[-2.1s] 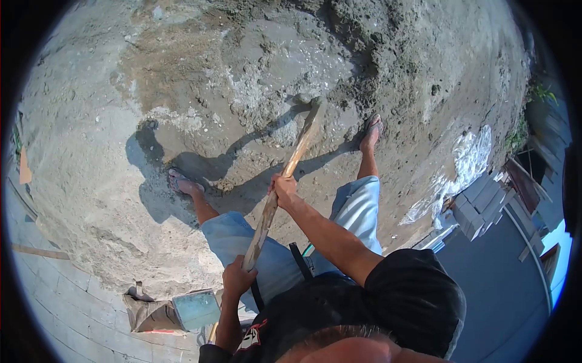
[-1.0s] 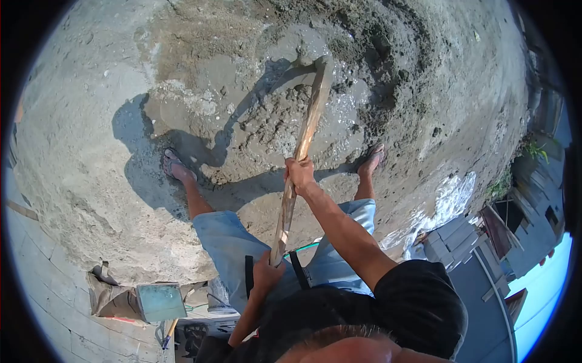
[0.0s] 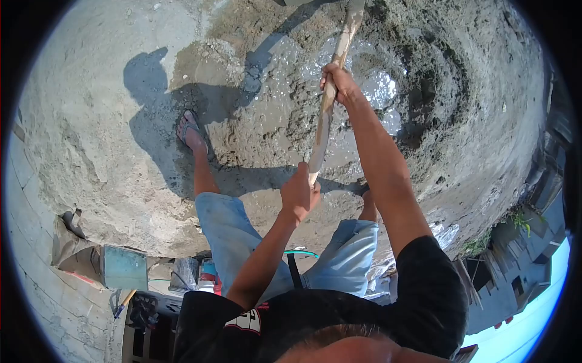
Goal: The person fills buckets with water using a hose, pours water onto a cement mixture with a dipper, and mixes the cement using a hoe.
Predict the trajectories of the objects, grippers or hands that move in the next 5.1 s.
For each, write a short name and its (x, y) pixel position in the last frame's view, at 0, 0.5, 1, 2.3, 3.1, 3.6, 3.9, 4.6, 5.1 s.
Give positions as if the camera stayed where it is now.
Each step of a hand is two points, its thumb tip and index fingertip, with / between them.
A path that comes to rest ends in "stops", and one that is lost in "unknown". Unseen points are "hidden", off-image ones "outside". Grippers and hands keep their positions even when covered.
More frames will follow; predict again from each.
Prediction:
wooden-handled hoe: (338, 59) (342, 144) (301, 48) (334, 154) (407, 120) (397, 182) (441, 150) (361, 156) (323, 181)
left hand: (315, 183)/(305, 169) (334, 259)/(324, 249) (307, 172)/(294, 161) (345, 267)/(338, 257) (361, 212)/(353, 202) (322, 263)/(318, 253) (375, 202)/(370, 190) (303, 265)/(296, 257) (267, 284)/(259, 275)
right hand: (323, 68)/(323, 70) (330, 159)/(333, 162) (288, 60)/(291, 64) (322, 165)/(325, 168) (389, 122)/(388, 126) (385, 183)/(388, 185) (427, 144)/(425, 148) (342, 162)/(349, 162) (302, 180)/(307, 182)

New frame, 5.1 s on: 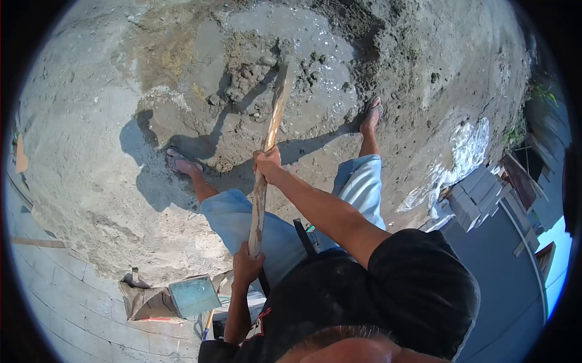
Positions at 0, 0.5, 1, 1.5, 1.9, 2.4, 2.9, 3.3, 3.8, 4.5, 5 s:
wooden-handled hoe: (270, 142) (370, 94) (271, 149) (274, 99) (285, 99) (287, 36) (290, 12) (281, 39) (322, 10) (297, 95) (253, 55)
left hand: (261, 253)/(252, 248) (316, 169)/(308, 159) (240, 258)/(231, 248) (266, 211)/(257, 206) (282, 222)/(273, 215) (299, 146)/(292, 141) (300, 128)/(293, 123) (303, 147)/(296, 142) (316, 128)/(309, 122) (311, 212)/(303, 208) (306, 162)/(300, 159)
right hand: (255, 152)/(264, 150) (357, 97)/(358, 99) (258, 159)/(259, 162) (264, 112)/(271, 112) (274, 114)/(280, 112) (278, 50)/(291, 47) (277, 26)/(292, 22) (274, 54)/(286, 50) (309, 23)/(321, 23) (289, 115)/(298, 111) (256, 74)/(268, 62)

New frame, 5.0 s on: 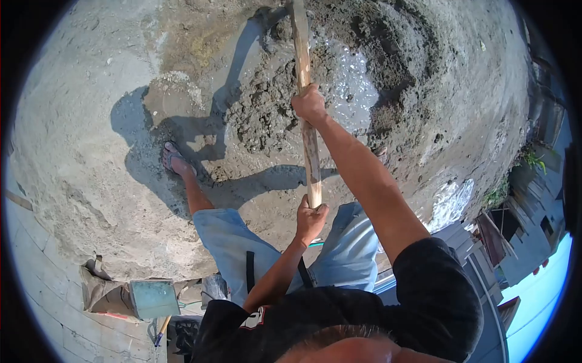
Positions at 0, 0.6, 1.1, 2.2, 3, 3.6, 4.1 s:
wooden-handled hoe: (304, 80) (384, 91) (299, 180) (317, 123) (262, 168) (163, 98) (279, 163)
left hand: (325, 204)/(319, 199) (334, 196)/(325, 184) (257, 295)/(248, 285) (290, 240)/(279, 229) (285, 280)/(279, 272) (247, 196)/(239, 191) (341, 280)/(336, 270)
right hand: (297, 99)/(311, 91) (363, 96)/(364, 101) (278, 186)/(286, 185) (303, 132)/(304, 136) (261, 181)/(267, 182) (178, 108)/(189, 105) (284, 181)/(291, 174)

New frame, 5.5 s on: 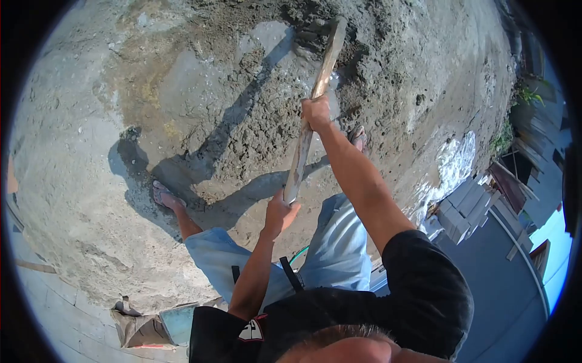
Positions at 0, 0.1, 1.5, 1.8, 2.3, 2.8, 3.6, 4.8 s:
wooden-handled hoe: (318, 91) (302, 123) (371, 76) (312, 127) (387, 117) (269, 185) (259, 172) (326, 118)
left hand: (297, 204)/(289, 195) (287, 244)/(279, 235) (317, 174)/(310, 162) (268, 235)/(258, 226) (321, 202)/(314, 190) (235, 302)/(225, 291) (256, 284)/(245, 277) (288, 231)/(278, 220)
right hand: (306, 101)/(312, 104) (287, 137)/(297, 136) (352, 79)/(361, 82) (295, 134)/(298, 137) (372, 117)/(370, 122) (255, 193)/(257, 195) (252, 180)/(255, 184) (308, 123)/(310, 128)

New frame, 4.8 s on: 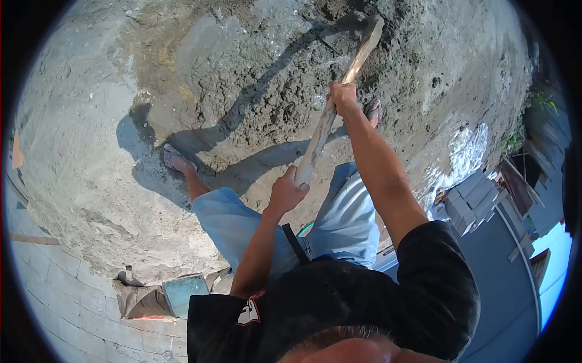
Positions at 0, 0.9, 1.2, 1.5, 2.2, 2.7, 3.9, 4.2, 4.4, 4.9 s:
wooden-handled hoe: (348, 78) (369, 111) (353, 129) (414, 75) (314, 124) (264, 155) (305, 152) (335, 113) (280, 162) (286, 143)
left hand: (306, 186)/(296, 175) (310, 187)/(301, 169) (296, 227)/(290, 210) (353, 146)/(344, 135) (275, 246)/(266, 235) (237, 265)/(229, 255) (286, 271)/(274, 259) (286, 210)/(278, 197) (245, 260)/(236, 249) (267, 251)/(258, 242)
right hand: (330, 83)/(331, 89) (351, 112)/(351, 115) (335, 132)/(341, 134) (396, 72)/(396, 79) (294, 131)/(300, 133) (250, 160)/(259, 159) (289, 161)/(297, 160) (319, 113)/(320, 118) (266, 163)/(267, 168) (272, 152)/(277, 154)

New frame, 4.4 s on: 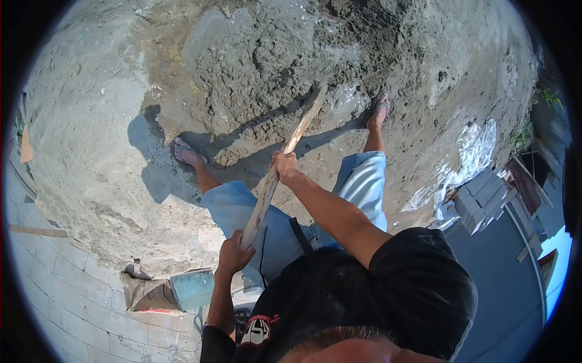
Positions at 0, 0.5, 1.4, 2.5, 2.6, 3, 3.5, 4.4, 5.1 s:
wooden-handled hoe: (288, 149) (294, 131) (363, 114) (290, 121) (290, 120) (275, 130) (288, 161) (204, 162) (241, 173)
left hand: (252, 246)/(244, 235) (274, 237)/(265, 227) (307, 209)/(299, 197) (319, 226)/(306, 218) (314, 221)/(301, 214) (301, 226)/(292, 221) (375, 220)/(366, 216) (298, 177)/(294, 175) (351, 191)/(344, 186)
right hand: (274, 152)/(276, 157) (280, 140)/(286, 143) (345, 117)/(346, 121) (280, 137)/(282, 139) (276, 132)/(278, 135) (271, 136)/(276, 136) (296, 180)/(300, 167) (220, 156)/(224, 148) (256, 180)/(250, 162)

